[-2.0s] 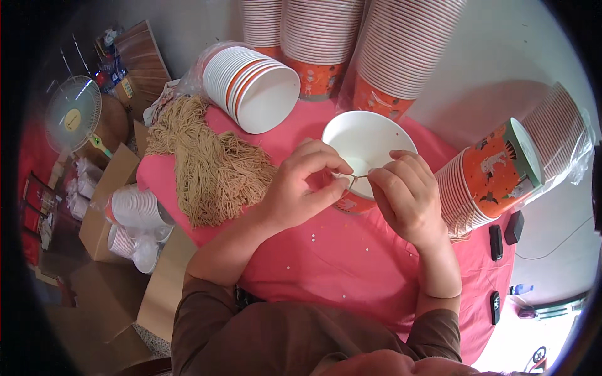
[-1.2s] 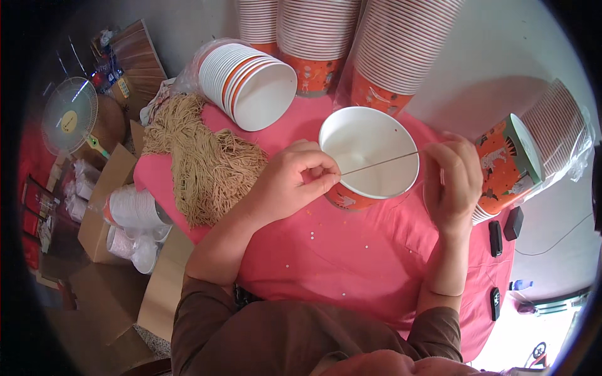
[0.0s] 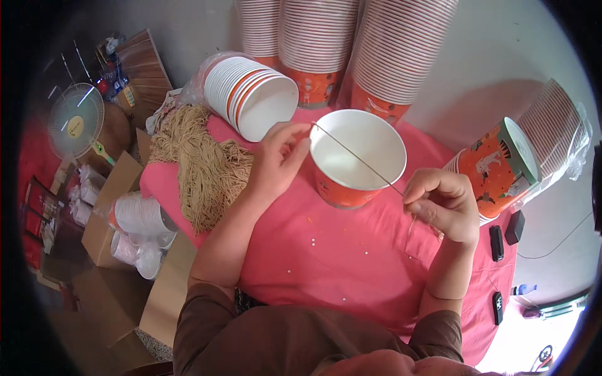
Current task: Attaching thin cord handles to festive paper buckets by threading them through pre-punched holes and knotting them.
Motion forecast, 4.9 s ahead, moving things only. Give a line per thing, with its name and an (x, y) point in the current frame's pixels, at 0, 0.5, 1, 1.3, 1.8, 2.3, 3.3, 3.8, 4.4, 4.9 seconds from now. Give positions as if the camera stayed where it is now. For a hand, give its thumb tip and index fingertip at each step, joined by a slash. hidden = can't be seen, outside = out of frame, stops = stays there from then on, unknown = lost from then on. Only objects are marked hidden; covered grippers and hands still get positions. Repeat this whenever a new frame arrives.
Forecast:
orange Halloween paper bucket: (357, 158) (357, 156) (356, 157) (356, 157) (356, 157) (356, 157) (355, 155) (383, 144) stops
thin tan cord: (369, 166) (377, 151) (384, 152) (386, 156) (329, 144) (339, 153) (352, 154) (372, 140) (379, 142) (380, 143)
left hand: (310, 142)/(309, 133) (333, 174)/(331, 167) (342, 196)/(351, 199) (333, 184)/(337, 191) (344, 190)/(345, 188) (348, 191)/(347, 202) (353, 202)/(355, 188) (340, 197)/(348, 189) (340, 202)/(350, 193) (343, 197)/(350, 190)
right hand: (412, 204)/(407, 197) (417, 195)/(415, 188) (415, 167)/(413, 162) (429, 142)/(428, 138) (384, 187)/(384, 154) (361, 199)/(360, 195) (387, 178)/(387, 172) (378, 199)/(381, 197) (375, 200)/(379, 198) (374, 212)/(369, 200)

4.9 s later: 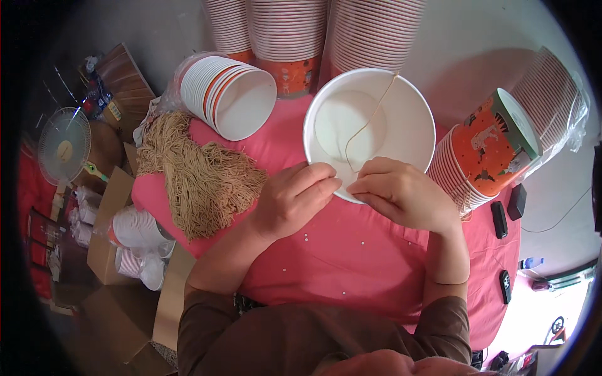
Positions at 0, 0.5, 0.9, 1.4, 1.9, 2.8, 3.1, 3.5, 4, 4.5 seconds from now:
orange Halloween paper bucket: (368, 132) (365, 148) (365, 148) (355, 152) (359, 146) (351, 152) stops
thin tan cord: (363, 128) (368, 143) (366, 141) (359, 163) (367, 137) (347, 171) (339, 168) (335, 172) (343, 171) (334, 178)
left hand: (329, 190)/(335, 182) (328, 178)/(327, 157) (338, 184)/(330, 181) (287, 144)/(294, 146) (329, 176)/(332, 157) (334, 189)/(335, 183) (323, 176)/(328, 175) (325, 179)/(330, 177) (323, 179)/(326, 177) (327, 186)/(331, 181)
right hand: (364, 202)/(357, 190) (359, 195)/(352, 188) (350, 188)/(346, 178) (370, 169)/(364, 155) (345, 185)/(341, 170) (358, 173)/(349, 166) (350, 182)/(347, 166) (345, 186)/(343, 175) (354, 181)/(356, 176) (342, 183)/(342, 174)

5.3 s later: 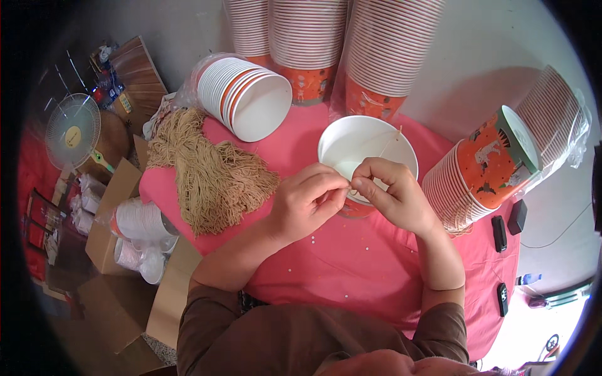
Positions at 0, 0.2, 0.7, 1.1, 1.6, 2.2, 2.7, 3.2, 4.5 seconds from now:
thin tan cord: (353, 188) (353, 188) (346, 185) (348, 186) (349, 183) (349, 178) (351, 177) (351, 183) (374, 161)
left hand: (342, 188)/(344, 184) (344, 189)/(345, 184) (334, 182)/(333, 179) (333, 181)/(338, 181) (333, 181)/(342, 182) (338, 183)/(342, 178) (334, 179)/(337, 176) (334, 177)/(335, 169) (331, 187)/(329, 182)
right hand: (355, 183)/(357, 184) (355, 183)/(357, 187) (346, 193)/(354, 181) (348, 194)/(346, 179) (351, 189)/(351, 178) (358, 183)/(362, 176) (366, 183)/(370, 173) (365, 189)/(371, 177) (413, 146)/(417, 143)

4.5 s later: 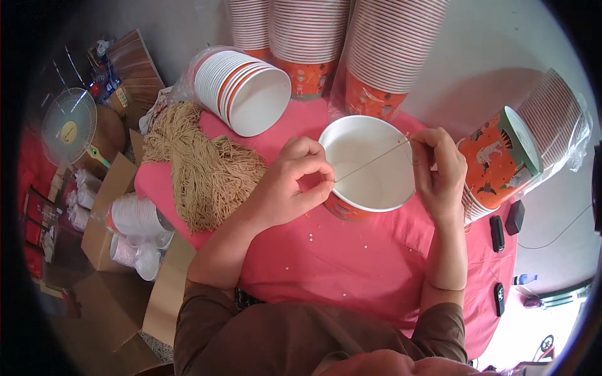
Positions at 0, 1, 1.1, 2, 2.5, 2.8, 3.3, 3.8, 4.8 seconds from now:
orange Halloween paper bucket: (365, 166) (367, 163) (365, 167) (505, 96) (516, 128) (508, 145) (500, 153) (498, 154) (497, 157)
thin tan cord: (374, 159) (374, 144) (370, 147) (470, 169) (498, 177) (489, 187) (490, 197) hidden hidden
left hand: (329, 185)/(328, 179) (315, 158)/(313, 149) (310, 152)/(311, 145) (316, 150)/(322, 149) (317, 151)/(322, 152) (320, 153)/(324, 153) (323, 158)/(327, 158) (325, 163)/(329, 160) (237, 116)/(231, 114)
right hand: (414, 144)/(419, 141) (414, 157)/(419, 150) (411, 169)/(416, 155) (584, 123)/(575, 106) (566, 119)/(550, 146) (555, 143)/(539, 169) (549, 152)/(531, 177) (547, 155)/(531, 184) (329, 216)/(328, 203)

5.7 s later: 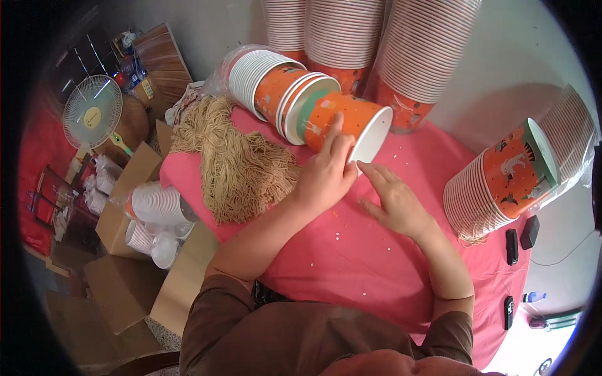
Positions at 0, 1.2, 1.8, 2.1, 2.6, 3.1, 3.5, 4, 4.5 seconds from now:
orange Halloween paper bucket: (346, 127) (369, 147) (415, 177) (414, 176) (416, 174) (414, 174) (413, 172) (416, 176) (416, 176)
thin tan cord: hidden hidden hidden hidden hidden hidden (320, 206) (374, 199) (382, 203)
left hand: (349, 161)/(348, 142) (367, 188)/(367, 128) (365, 202)/(371, 171) (294, 148)/(292, 144) (278, 166)/(278, 162) (302, 167)/(300, 162) (397, 254)/(396, 251) (370, 203)/(371, 198) (377, 206)/(377, 202)
right hand: (363, 200)/(363, 169) (403, 159)/(394, 158) (395, 203)/(398, 195) (386, 199)/(396, 197) (383, 204)/(394, 196) (383, 205)/(395, 198) (384, 203)/(394, 196) (404, 228)/(400, 197) (410, 200)/(404, 192)

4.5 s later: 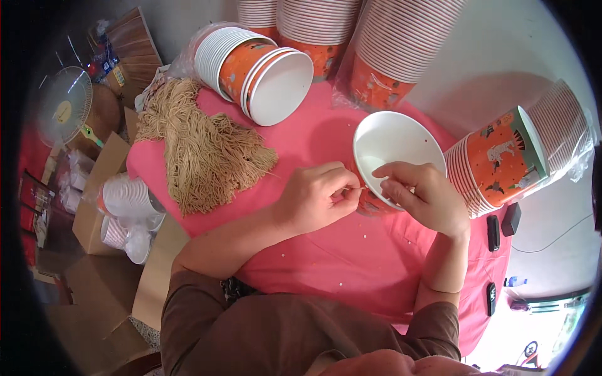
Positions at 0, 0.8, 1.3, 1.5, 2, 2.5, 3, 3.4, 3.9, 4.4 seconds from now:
thin tan cord: (357, 189) (354, 186) (406, 181) (399, 189) (385, 199) (386, 202) (388, 190) (397, 197) (378, 168) (394, 170)
left hand: (352, 192)/(352, 187) (362, 194)/(358, 182) (343, 188)/(343, 172) (336, 183)/(344, 177) (339, 190)/(352, 185) (342, 156)/(355, 160) (363, 160)/(364, 158) (367, 182)/(369, 177) (360, 165)/(364, 168) (360, 170)/(364, 167)
right hand: (389, 186)/(382, 176) (380, 180)/(378, 180) (545, 179)/(547, 172) (578, 224)/(574, 230) (406, 211)/(417, 195) (391, 204)/(391, 202) (387, 188)/(388, 186) (384, 172)/(385, 169) (381, 174)/(385, 161) (411, 169)/(418, 164)

